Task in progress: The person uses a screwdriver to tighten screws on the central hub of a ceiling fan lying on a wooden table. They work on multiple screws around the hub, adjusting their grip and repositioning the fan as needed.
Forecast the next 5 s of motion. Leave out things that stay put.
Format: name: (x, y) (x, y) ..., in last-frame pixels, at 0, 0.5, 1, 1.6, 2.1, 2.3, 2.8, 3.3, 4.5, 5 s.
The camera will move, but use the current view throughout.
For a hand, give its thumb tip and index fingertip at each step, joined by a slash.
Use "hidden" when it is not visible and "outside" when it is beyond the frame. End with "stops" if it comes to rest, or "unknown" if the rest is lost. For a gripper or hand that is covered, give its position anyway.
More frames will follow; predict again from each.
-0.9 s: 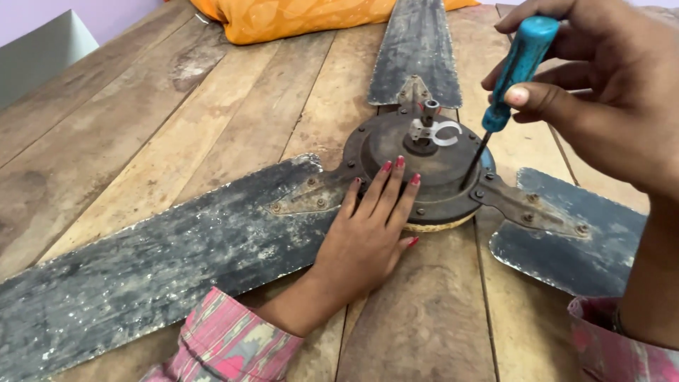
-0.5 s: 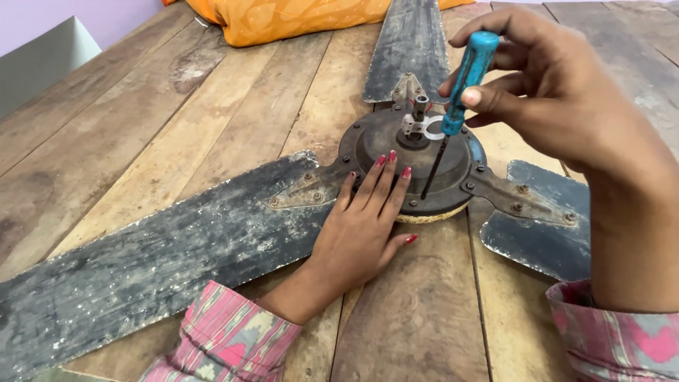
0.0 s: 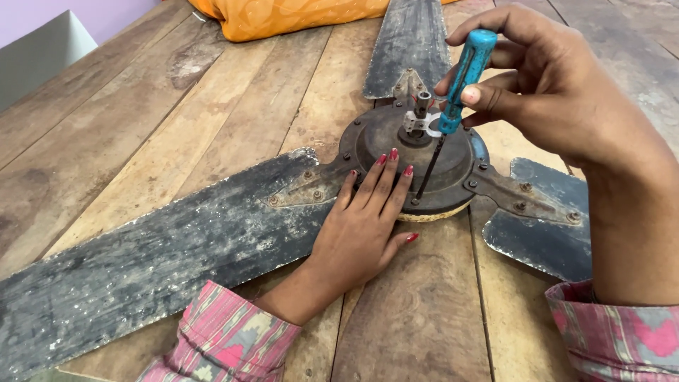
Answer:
right hand: (465, 88)/(452, 43) (465, 95)/(447, 50) (466, 94)/(448, 46) (455, 101)/(440, 50) (444, 105)/(455, 16) (439, 107)/outside (440, 100)/(475, 32) (462, 87)/(475, 40) (462, 67)/(471, 39) (464, 64)/(497, 39)

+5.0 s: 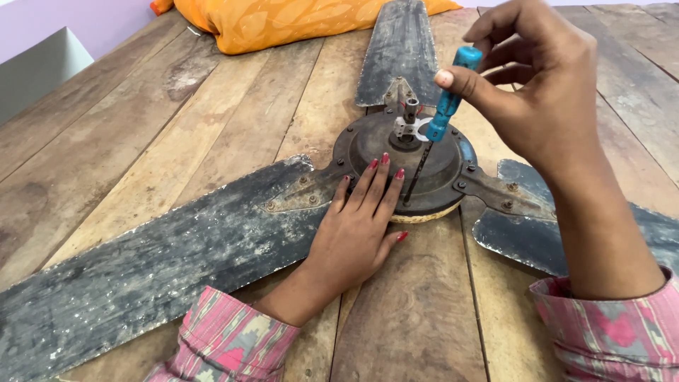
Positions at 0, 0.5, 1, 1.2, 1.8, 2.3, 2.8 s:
blue-handled screwdriver: (439, 123) (441, 124) (440, 126) (432, 124) (408, 133) (376, 133) (376, 140)
right hand: (445, 71)/(475, 47) (456, 77)/(481, 49) (446, 72)/(476, 50) (450, 82)/(454, 46) (399, 103)/(421, 67) (353, 132)/(369, 89) (353, 143)/(358, 92)

